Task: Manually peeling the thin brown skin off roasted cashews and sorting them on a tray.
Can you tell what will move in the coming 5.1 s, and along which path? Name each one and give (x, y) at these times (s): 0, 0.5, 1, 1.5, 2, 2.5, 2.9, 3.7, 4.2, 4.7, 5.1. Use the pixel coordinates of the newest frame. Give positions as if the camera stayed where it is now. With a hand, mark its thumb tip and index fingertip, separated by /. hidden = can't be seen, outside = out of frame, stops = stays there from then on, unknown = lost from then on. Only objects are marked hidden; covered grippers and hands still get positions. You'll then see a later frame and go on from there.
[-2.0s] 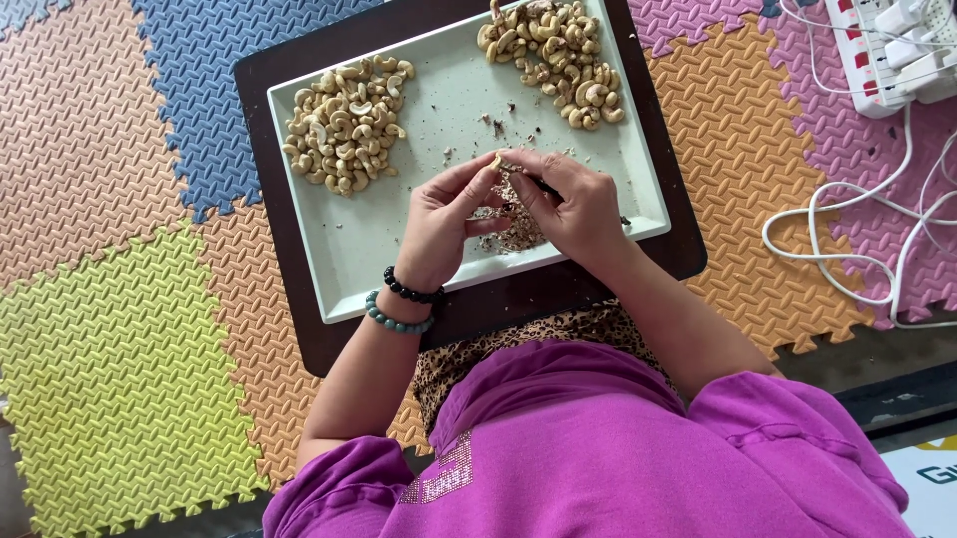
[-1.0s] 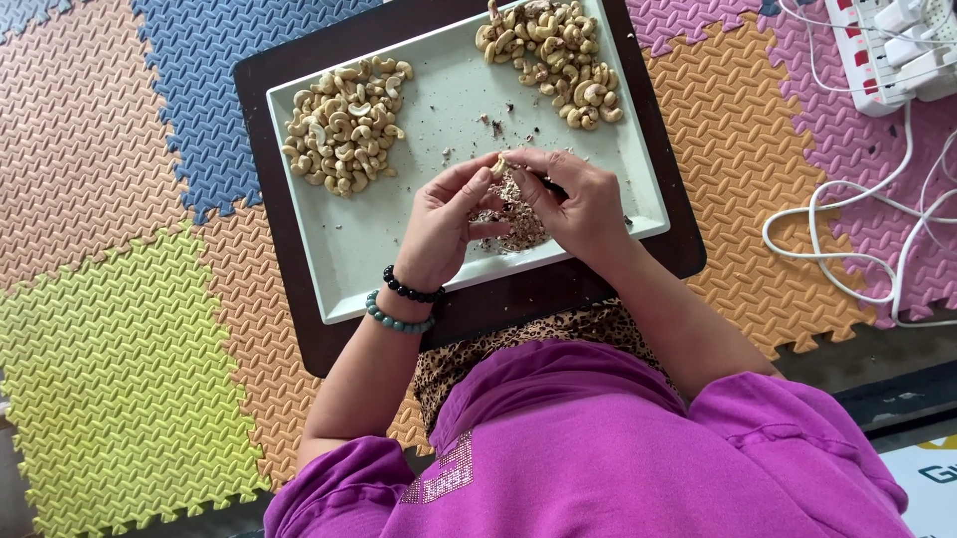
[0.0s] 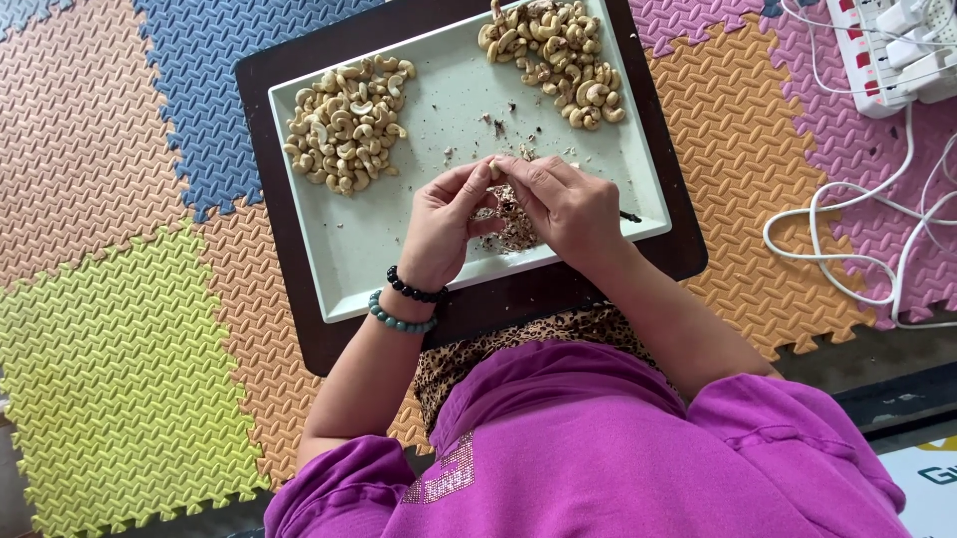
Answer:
cashew nut: hidden hidden hidden hidden hidden hidden hidden hidden hidden (485, 25) (506, 149)
left hand: (482, 168)/(493, 159) (486, 170)/(494, 158) (478, 173)/(488, 156) (482, 172)/(489, 159) (482, 175)/(490, 166) (483, 175)/(491, 164) (483, 173)/(490, 164) (501, 175)/(492, 155) (408, 97)/(403, 77) (485, 39)/(479, 37) (494, 158)/(507, 139)
right hand: (515, 176)/(501, 163) (516, 173)/(502, 161) (512, 176)/(502, 161) (514, 179)/(500, 160) (515, 178)/(499, 165) (514, 179)/(501, 163) (516, 179)/(501, 162) (520, 174)/(510, 158) (515, 186)/(503, 168) (529, 177)/(514, 149) (524, 164)/(520, 138)

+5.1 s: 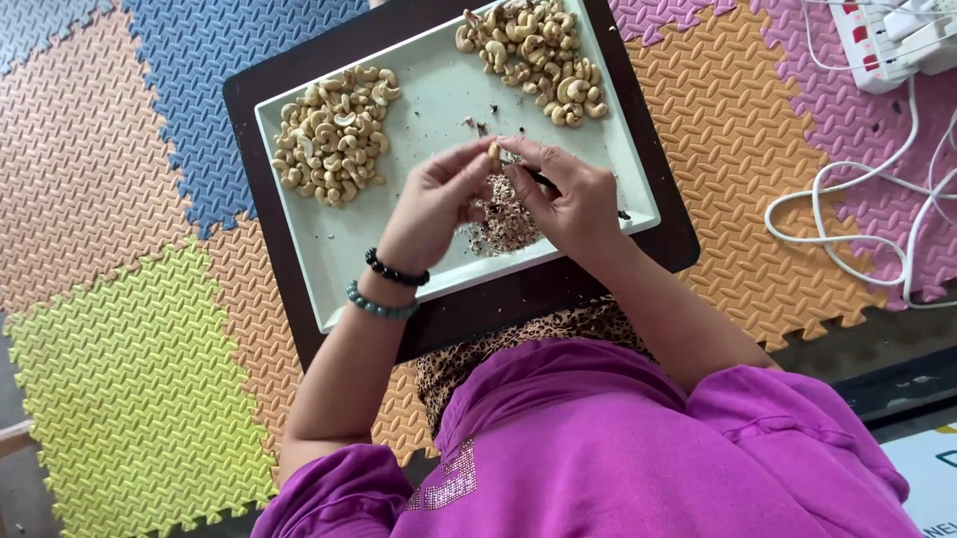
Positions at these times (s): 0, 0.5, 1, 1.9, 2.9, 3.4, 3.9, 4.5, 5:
cashew nut: (495, 151) (493, 158) (490, 173) stops
left hand: (483, 161)/(495, 141) (484, 171)/(490, 146) (473, 175)/(491, 159) (478, 175)/(489, 155) (485, 176)/(489, 159) (492, 182)/(487, 165) stops
right hand: (510, 166)/(504, 141) (502, 175)/(493, 148) (510, 179)/(493, 161) (508, 176)/(497, 162) (502, 181)/(492, 154) (509, 176)/(492, 156) (504, 185)/(493, 168) (506, 178)/(496, 159) (506, 178)/(494, 155)

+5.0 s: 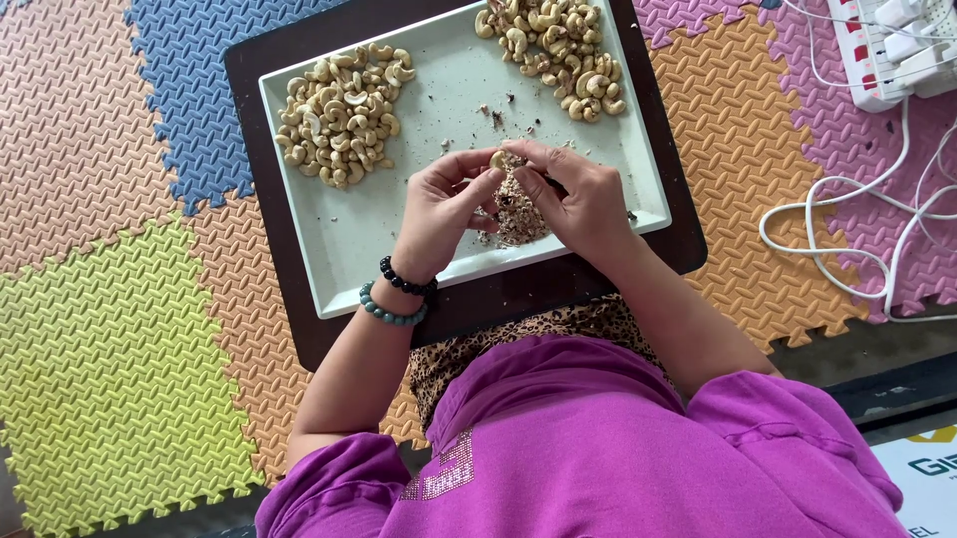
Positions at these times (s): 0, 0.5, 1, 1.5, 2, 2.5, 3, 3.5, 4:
left hand: (497, 173)/(495, 154) (500, 172)/(497, 158) (494, 168)/(497, 135) (490, 169)/(491, 133) (491, 172)/(496, 141) stops

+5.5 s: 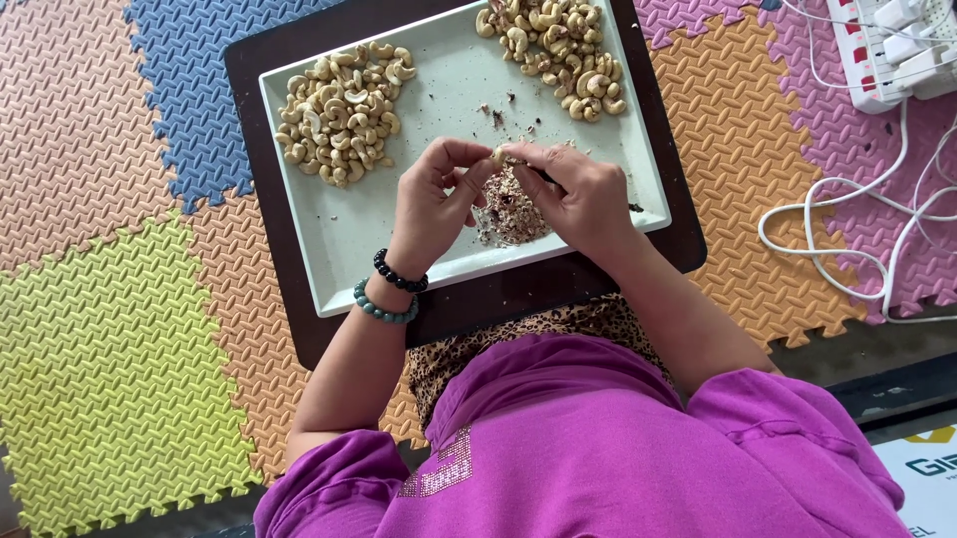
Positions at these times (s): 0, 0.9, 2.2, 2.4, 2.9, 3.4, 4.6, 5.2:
cashew nut: (498, 155) (497, 156) hidden hidden (419, 114) stops
cashew nut: hidden hidden hidden hidden (541, 50) (489, 146) (491, 160) (486, 154)
left hand: (487, 163)/(484, 155) (485, 160)/(485, 156) (429, 83)/(426, 71) (513, 61)/(524, 60) (533, 54)/(523, 58) (481, 160)/(478, 113) (488, 173)/(489, 141) (486, 171)/(484, 137)
right hand: (515, 167)/(507, 152) (516, 169)/(504, 153) (502, 184)/(492, 170) (493, 204)/(481, 195) (495, 209)/(484, 197) (510, 165)/(505, 144) (512, 166)/(500, 151) (502, 169)/(494, 151)

